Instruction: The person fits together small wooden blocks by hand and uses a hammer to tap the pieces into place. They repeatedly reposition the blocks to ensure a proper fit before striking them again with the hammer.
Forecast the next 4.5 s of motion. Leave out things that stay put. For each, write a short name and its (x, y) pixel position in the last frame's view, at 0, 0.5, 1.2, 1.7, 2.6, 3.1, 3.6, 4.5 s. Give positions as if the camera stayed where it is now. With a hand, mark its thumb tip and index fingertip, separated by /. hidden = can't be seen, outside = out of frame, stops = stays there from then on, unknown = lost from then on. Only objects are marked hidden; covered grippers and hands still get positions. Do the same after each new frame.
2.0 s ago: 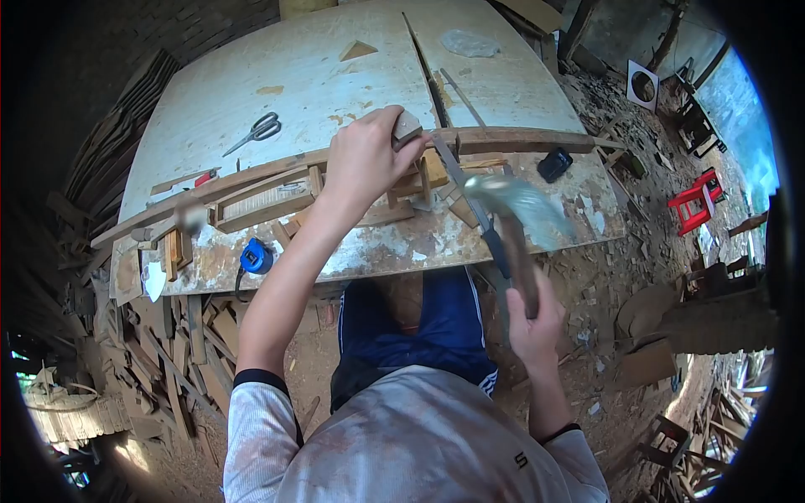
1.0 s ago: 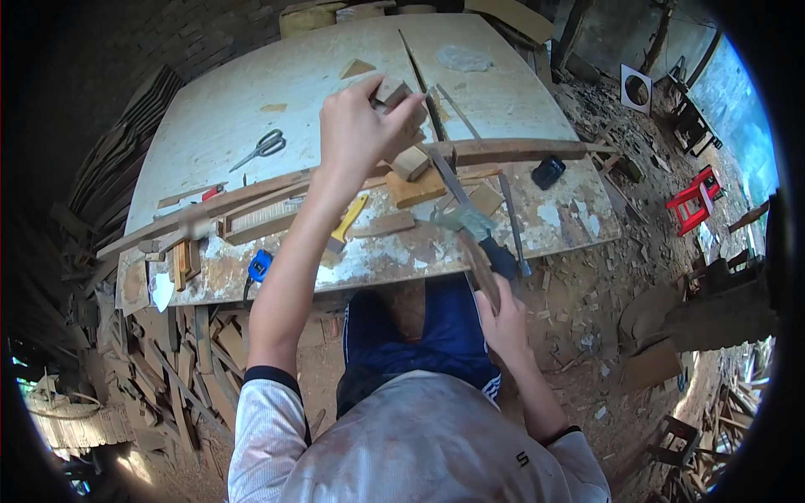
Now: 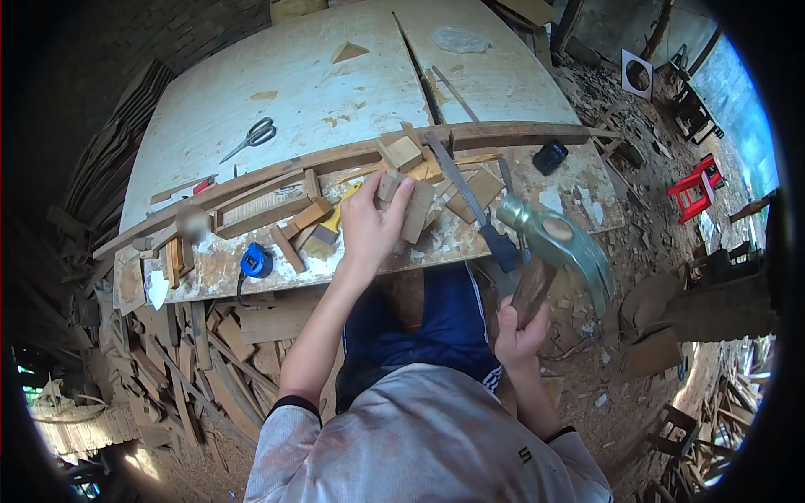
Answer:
claw hammer with wooden handle: (538, 270) (520, 263) (501, 235) (517, 247) (496, 243) (525, 250) (527, 251) (519, 253)
chunky nailed wooden block assembly: (405, 205) (394, 192) (419, 237) (444, 273) (445, 277) (455, 278) (458, 279) (412, 184)
left hand: (410, 182)/(391, 175) (397, 169)/(377, 162) (404, 212)/(401, 201) (436, 245)/(436, 244) (440, 256)/(435, 247) (454, 274)/(441, 244) (461, 286)/(442, 247) (431, 189)/(407, 171)
right hand: (498, 305)/(514, 285) (500, 302)/(518, 276) (458, 285)/(478, 271) (461, 304)/(490, 276) (456, 308)/(480, 274) (468, 311)/(498, 279) (472, 307)/(499, 281) (502, 286)/(512, 264)

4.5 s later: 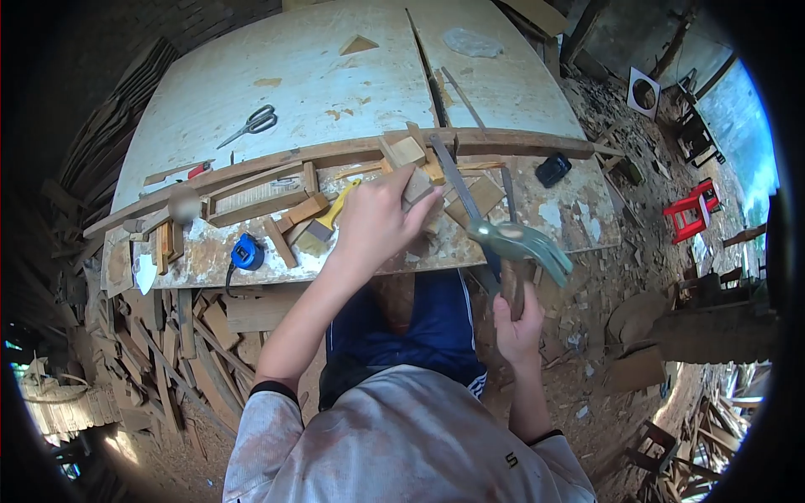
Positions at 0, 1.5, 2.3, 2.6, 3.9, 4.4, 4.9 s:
claw hammer with wooden handle: (517, 267) (483, 256) (564, 268) (537, 246) (483, 240) (491, 236) (496, 248)
chunky nailed wooden block assembly: (416, 189) (395, 143) (410, 157) (392, 151) (380, 143) (375, 148) (350, 138)
left hand: (435, 196)/(412, 174) (417, 135)/(383, 130) (427, 153)/(398, 149) (407, 150)/(377, 139) (391, 117)/(368, 120) (381, 117)/(360, 126) (355, 109)/(338, 122)
right hand: (498, 299)/(509, 276) (481, 281)/(494, 258) (507, 272)/(525, 247) (516, 273)/(532, 242) (488, 267)/(498, 250) (496, 264)/(505, 252) (497, 276)/(508, 258)

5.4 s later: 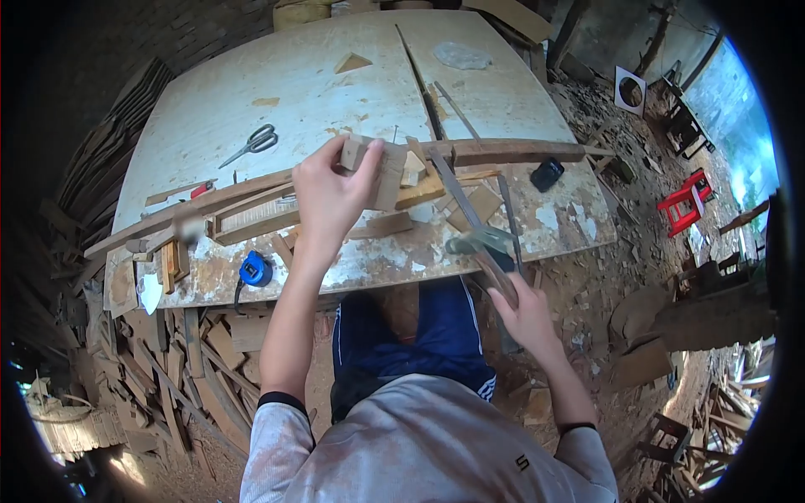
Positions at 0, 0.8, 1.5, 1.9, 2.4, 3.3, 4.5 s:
claw hammer with wooden handle: (492, 265) (527, 246) (495, 219) (496, 207) (505, 217) stops
chunky nailed wooden block assembly: (376, 170) (392, 198) (384, 237) (398, 259) (418, 273) (417, 322) (424, 327)
left hand: (377, 144)/(363, 148) (395, 175)/(379, 178) (361, 210)/(370, 201) (377, 239)/(380, 225) (420, 270)/(399, 247) (440, 344)/(416, 305) (435, 321)/(419, 302)
right hand: (492, 292)/(502, 281) (518, 279)/(526, 259) (497, 241)/(507, 227) (505, 214)/(517, 196) (441, 294)/(442, 253) (438, 346)/(430, 318) (454, 356)/(468, 329)

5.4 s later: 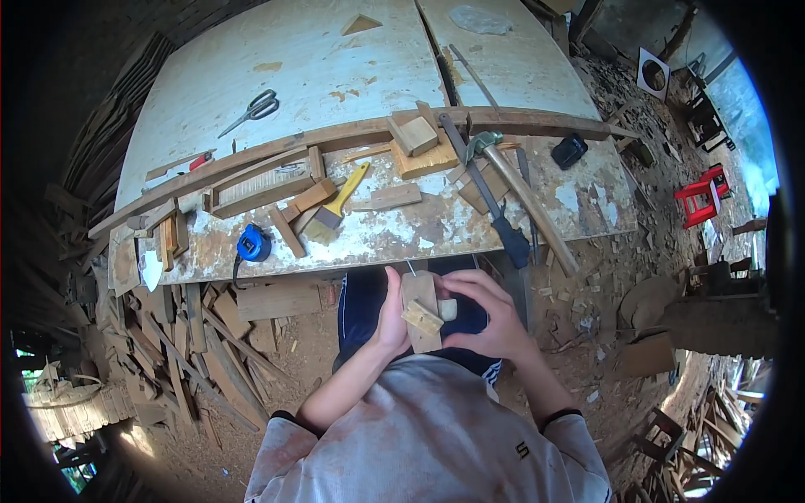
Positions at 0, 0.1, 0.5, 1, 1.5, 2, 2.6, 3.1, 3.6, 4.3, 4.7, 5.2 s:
chunky nailed wooden block assembly: (424, 312) (425, 314) (421, 312) (419, 294) (415, 301) (424, 297) (421, 281) (410, 273) (380, 229) (348, 202) (290, 139) (282, 127)
left hand: (379, 266)/(437, 279) (385, 267)/(442, 283) (418, 280)/(453, 285) (408, 300)/(415, 277) (418, 315)/(409, 289) (422, 305)/(421, 287) (433, 292)/(415, 274) (418, 281)/(402, 265) (398, 249)/(368, 206) (364, 219)/(338, 191) (285, 138)/(285, 136) (287, 202)/(266, 185)
right hand: (442, 352)/(446, 282) (433, 348)/(442, 279) (430, 349)/(445, 283) (445, 314)/(466, 253) (436, 310)/(443, 302) (446, 310)/(451, 294) (433, 310)/(437, 286) (438, 307)/(439, 278) (551, 247)/(567, 229) (549, 245)/(559, 230) stops

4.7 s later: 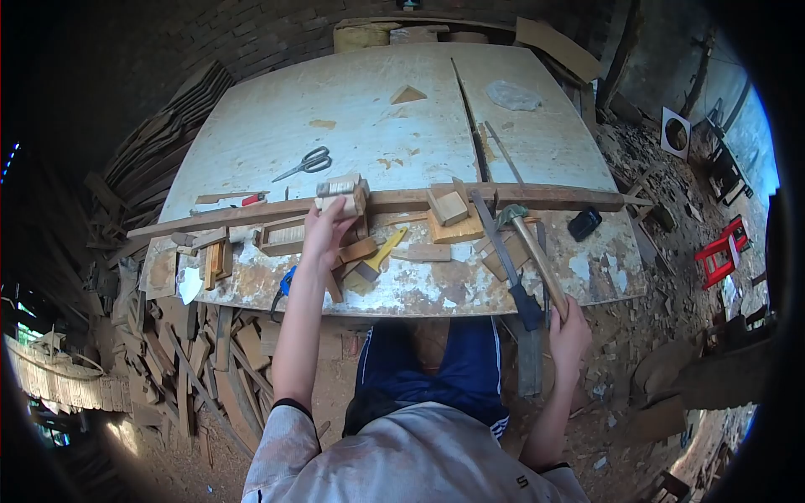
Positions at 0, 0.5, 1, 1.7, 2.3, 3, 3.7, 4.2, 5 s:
orange wooden block with small cube end: (356, 251) (356, 251) (346, 242) (439, 362) (451, 359) (454, 402) (455, 397) (466, 351) (467, 333)
short thin wooden strip: (333, 287) (333, 287) (317, 261) (418, 333) (426, 360) (429, 414) (431, 414) (426, 358) (442, 317)
left hand: (340, 197)/(338, 195) (334, 252)/(317, 234) (324, 264)/(306, 246) (415, 332)/(424, 302) (431, 362)/(449, 303) (411, 406)/(441, 356) (405, 394)/(436, 351) (445, 362)/(438, 312) (438, 326)/(436, 330)
right hand: (558, 309)/(567, 296) (558, 308)/(567, 294) (560, 311)/(578, 292) (432, 357)/(433, 317) (452, 371)/(447, 321) (461, 412)/(450, 356) (460, 410)/(449, 359) (474, 353)/(475, 333) (487, 308)/(479, 318)

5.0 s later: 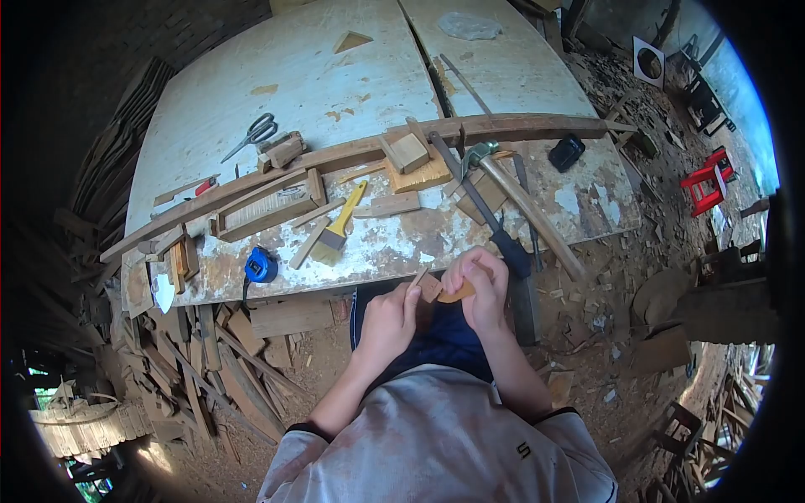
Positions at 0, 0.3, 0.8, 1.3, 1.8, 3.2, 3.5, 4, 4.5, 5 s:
orange wooden block with small cube end: (450, 289) (453, 289) (445, 293) (511, 261) (477, 268) (420, 278) (384, 291) (391, 309) (392, 307) (388, 302)
short thin wooden strip: (418, 279) (425, 277) (423, 280) (374, 236) (403, 248) stops
left hand: (416, 289)/(414, 292) (425, 288)/(425, 293) (421, 293)/(421, 300) (370, 246)/(386, 260) (466, 290)/(456, 253) (409, 270)/(413, 254) (375, 280)/(381, 268) (395, 303)/(386, 286) (382, 296)/(398, 292) (380, 296)/(392, 291)
right hand: (467, 263)/(460, 276) (468, 264)/(457, 285) (476, 292)/(461, 308) (573, 267)/(542, 273) (507, 225)/(492, 251) (451, 277)/(439, 271) (510, 255)/(519, 242) (534, 260)/(541, 254) (532, 255)/(539, 251) (562, 247)/(567, 249)

